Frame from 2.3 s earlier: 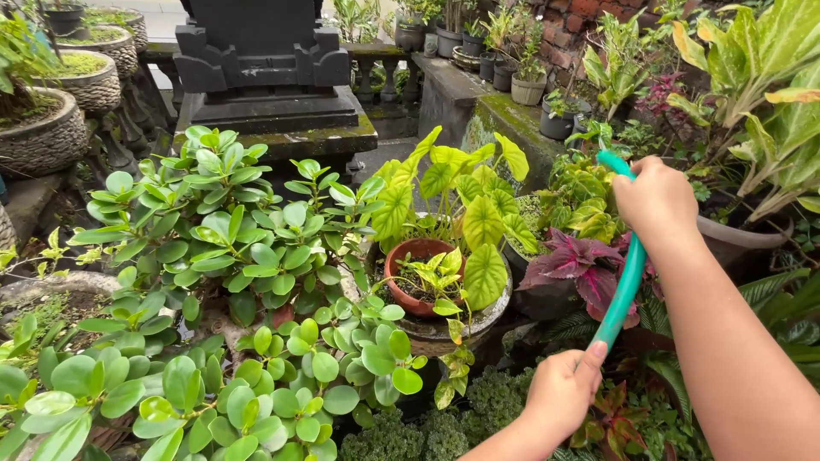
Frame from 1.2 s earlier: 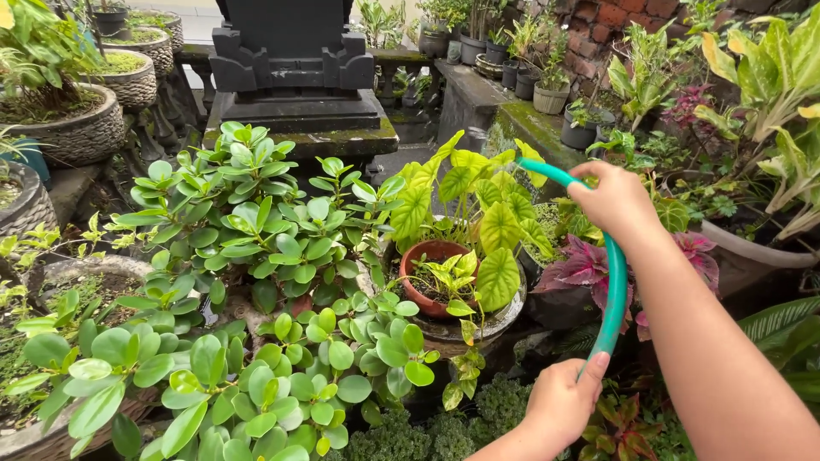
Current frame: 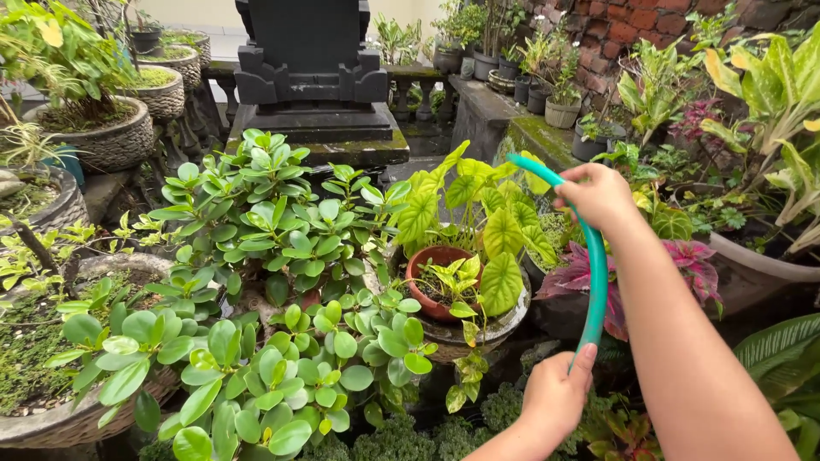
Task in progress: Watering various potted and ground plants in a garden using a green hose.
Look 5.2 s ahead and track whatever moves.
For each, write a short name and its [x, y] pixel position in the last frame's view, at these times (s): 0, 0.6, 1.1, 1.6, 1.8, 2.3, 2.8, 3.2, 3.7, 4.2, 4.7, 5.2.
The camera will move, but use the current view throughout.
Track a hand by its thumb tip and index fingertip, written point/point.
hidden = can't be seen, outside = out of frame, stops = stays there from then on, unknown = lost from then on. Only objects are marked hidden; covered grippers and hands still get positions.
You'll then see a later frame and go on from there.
green garden hose: [597, 256] [592, 248] [611, 266] [618, 275] [621, 286] [639, 323] [654, 362] [654, 370] [661, 369] [634, 318] [631, 280] [604, 247]
left hand: [592, 344]/[583, 394] [580, 340]/[571, 390] [602, 357]/[585, 405] [611, 376]/[594, 425] [616, 390]/[593, 435] [630, 439]/outside outside outside outside [623, 429]/outside [617, 375]/[597, 426] [594, 342]/[577, 390]
right hand: [560, 191]/[558, 187] [555, 195]/[555, 189] [563, 203]/[556, 196] [565, 214]/[567, 207] [558, 223]/[558, 218] [564, 253]/[563, 253] [582, 290]/[580, 293] [576, 301]/[571, 303] [589, 304]/[590, 310] [569, 263]/[571, 265] [571, 221]/[573, 223] [551, 188]/[556, 192]

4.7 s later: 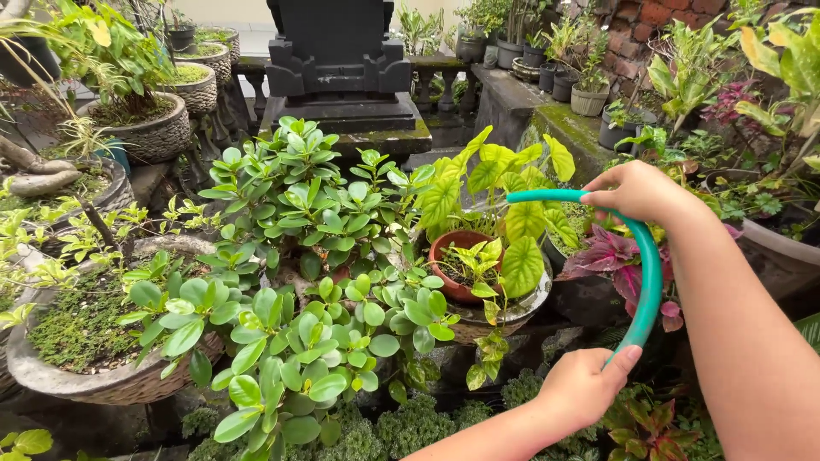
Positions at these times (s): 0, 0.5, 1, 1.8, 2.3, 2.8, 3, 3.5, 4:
green garden hose: [648, 252] [622, 222] [609, 217] [634, 281] [519, 271] [431, 266] [416, 253] [396, 299] [365, 238]
left hand: [631, 342]/[610, 390] [609, 310]/[591, 357] [599, 293]/[585, 340] [635, 388]/[601, 429] [523, 389]/[498, 437] [408, 400]/[416, 456] [397, 392]/[405, 452] [359, 342]/[380, 406] [353, 361]/[381, 428]
right hand: [590, 197]/[592, 200] [571, 166]/[576, 171] [566, 148]/[572, 146] [540, 208]/[533, 195] [428, 178]/[438, 169] [372, 153]/[390, 146] [355, 144]/[374, 133] [322, 120]/[335, 114] [318, 156]/[337, 128]

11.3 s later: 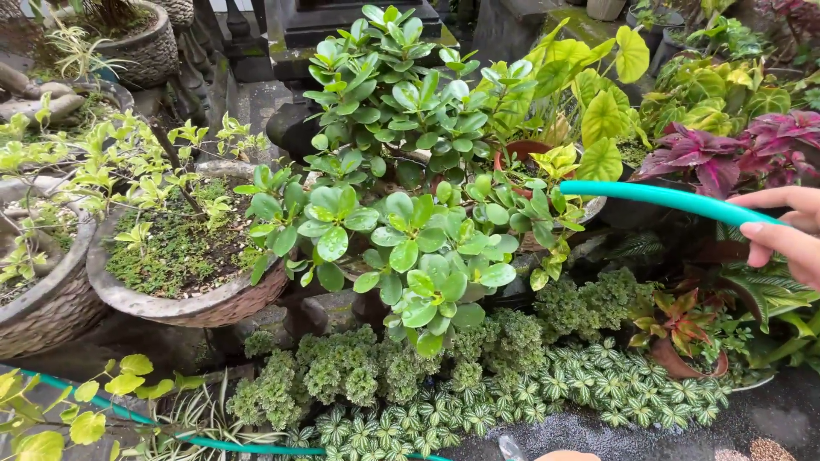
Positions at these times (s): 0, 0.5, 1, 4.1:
green garden hose: [730, 214] [715, 199] [711, 115] [635, 256]
right hand: [747, 225]/[730, 202] [737, 205]/[720, 194] [726, 126]/[723, 114] [620, 224]/[614, 236]

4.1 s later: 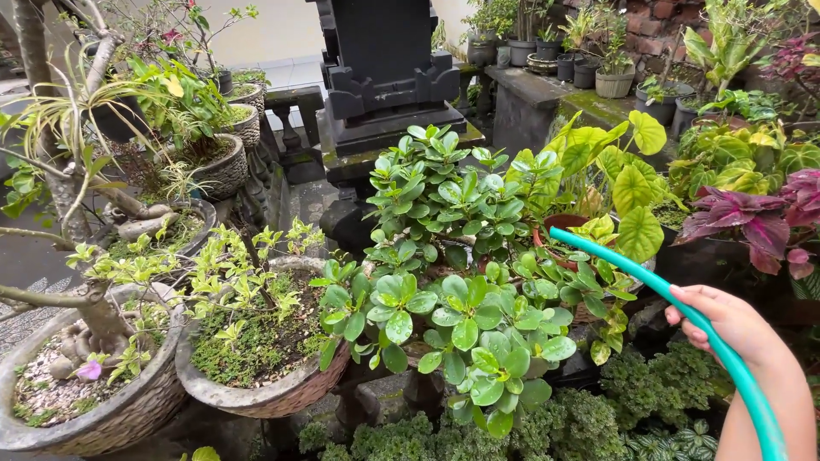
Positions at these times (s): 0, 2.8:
green garden hose: [698, 320] [706, 289]
right hand: [673, 289]/[670, 302] [630, 189]/[632, 198]

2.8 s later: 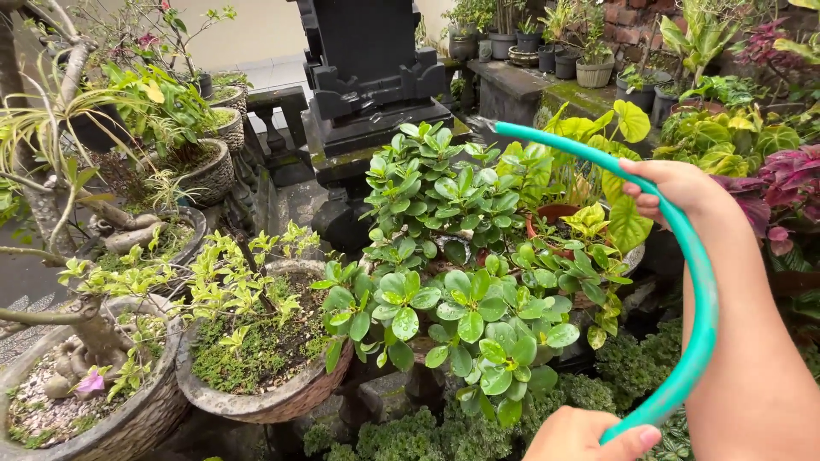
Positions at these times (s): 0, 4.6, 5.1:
green garden hose: [696, 256] outside [697, 416]
right hand: [620, 167]/[621, 176] [684, 343]/[680, 344] [597, 287]/[598, 289]

